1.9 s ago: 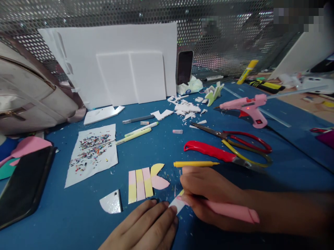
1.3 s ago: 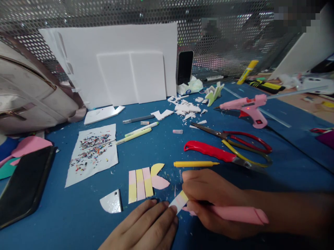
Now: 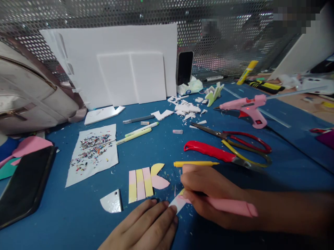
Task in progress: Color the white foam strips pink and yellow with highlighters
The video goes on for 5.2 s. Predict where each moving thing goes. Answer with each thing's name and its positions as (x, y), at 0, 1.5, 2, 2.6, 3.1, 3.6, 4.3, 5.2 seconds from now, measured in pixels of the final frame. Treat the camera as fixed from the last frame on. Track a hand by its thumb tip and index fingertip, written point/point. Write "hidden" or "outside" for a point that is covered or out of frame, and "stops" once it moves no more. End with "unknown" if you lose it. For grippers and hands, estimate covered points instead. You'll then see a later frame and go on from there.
pink highlighter pen: (219, 204) (224, 205) (227, 205) (224, 205) (224, 202) (229, 203) (215, 205) (219, 205)
left hand: (162, 238)/(178, 223) (163, 235)/(179, 220) (164, 236)/(179, 222) (164, 236)/(179, 221) (166, 241)/(180, 227) (166, 240)/(183, 229) (173, 246)/(181, 223) (167, 241)/(182, 227)
right hand: (186, 194)/(200, 202) (188, 195)/(205, 205) (188, 195)/(206, 204) (186, 195)/(201, 204) (189, 205)/(188, 197) (191, 195)/(191, 204) (183, 196)/(196, 201) (184, 200)/(197, 203)

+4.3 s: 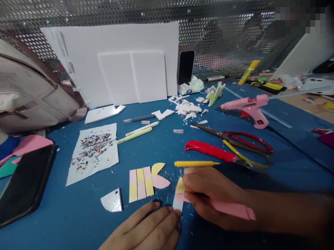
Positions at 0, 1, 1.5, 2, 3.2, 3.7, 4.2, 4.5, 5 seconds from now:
pink highlighter pen: (217, 206) (221, 205) (224, 207) (224, 212) (223, 206) (224, 204) (225, 201) (226, 211) (226, 215)
left hand: (174, 246)/(182, 223) (167, 241)/(183, 227) (168, 239)/(182, 228) unknown
right hand: (184, 196)/(197, 201) (185, 200)/(198, 203) (185, 201)/(200, 206) (185, 208)/(199, 208) (188, 197)/(203, 206) (188, 195)/(205, 204) (190, 191)/(204, 200) (188, 202)/(206, 209) (186, 213)/(206, 213)

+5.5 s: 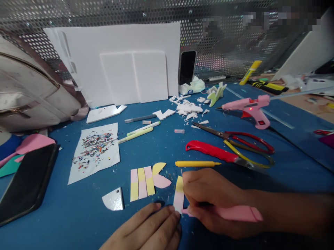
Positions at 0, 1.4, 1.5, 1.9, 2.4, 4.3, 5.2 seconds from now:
pink highlighter pen: (224, 212) (223, 206) (224, 207) (225, 206) (217, 193) (228, 197) (218, 202)
right hand: (186, 213)/(204, 211) (188, 202)/(205, 207) (188, 202)/(205, 208) (188, 201)/(205, 208) (188, 193)/(180, 184) (193, 190)/(197, 196) (186, 195)/(200, 198)

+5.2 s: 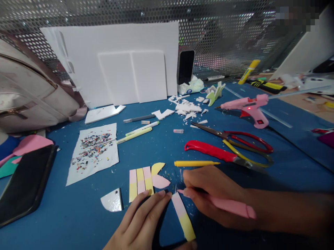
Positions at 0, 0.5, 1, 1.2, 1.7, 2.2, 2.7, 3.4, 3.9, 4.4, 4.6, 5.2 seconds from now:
pink highlighter pen: (217, 202) (220, 207) (219, 207) (220, 213) (217, 204) (222, 206) (222, 203) (222, 207) (222, 211) (218, 210) (220, 216) (225, 210)
right hand: (185, 196)/(199, 198) (185, 199)/(199, 202) (185, 203)/(197, 205) (185, 202)/(198, 204) (185, 198)/(199, 200) (187, 200)/(202, 204) (188, 200)/(203, 205) (188, 204)/(202, 208) (186, 205)/(199, 208) (184, 202)/(196, 203) (184, 204)/(197, 205) (188, 205)/(202, 209)

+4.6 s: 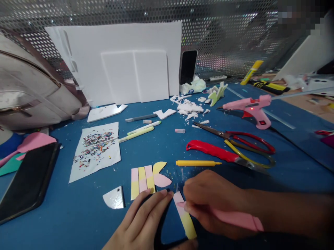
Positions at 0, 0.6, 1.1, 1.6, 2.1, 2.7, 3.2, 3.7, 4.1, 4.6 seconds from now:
pink highlighter pen: (221, 215) (226, 209) (231, 215) (234, 217) (231, 211) (220, 201) (217, 203) (217, 205) (215, 208) (225, 193)
left hand: outside/(167, 196) (183, 249)/(170, 197) (183, 249)/(171, 197) (183, 249)/(170, 197) (181, 249)/(169, 195) outside/(172, 202) (171, 241)/(187, 223) unknown
right hand: (185, 203)/(198, 203) (190, 203)/(204, 207) (192, 205)/(206, 210) (193, 208)/(209, 211) (193, 206)/(210, 210) (186, 194)/(202, 199) (184, 196)/(196, 199) (183, 197)/(196, 200) (184, 203)/(193, 204) (192, 182)/(198, 192)

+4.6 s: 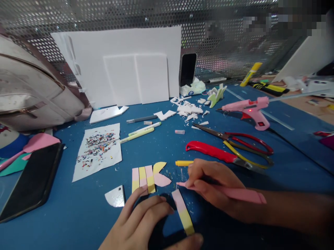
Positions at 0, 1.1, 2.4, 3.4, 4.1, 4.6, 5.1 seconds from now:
pink highlighter pen: (222, 192) (225, 176) (219, 174) (219, 176) (219, 175) (218, 173) (218, 172)
foam strip with a yellow end: (183, 212) (128, 206) (121, 191) (118, 193) (123, 191) (126, 187) (125, 185)
left hand: (175, 242)/(196, 227) (124, 212)/(123, 167) (129, 190)/(124, 146) (116, 192)/(124, 158) (121, 195)/(123, 152) (125, 193)/(127, 153) (124, 192)/(125, 152)
right hand: (190, 182)/(196, 191) (196, 160)/(200, 171) (191, 161)/(199, 173) (193, 163)/(200, 174) (191, 162)/(198, 173) (192, 160)/(197, 176) (192, 158)/(193, 175)

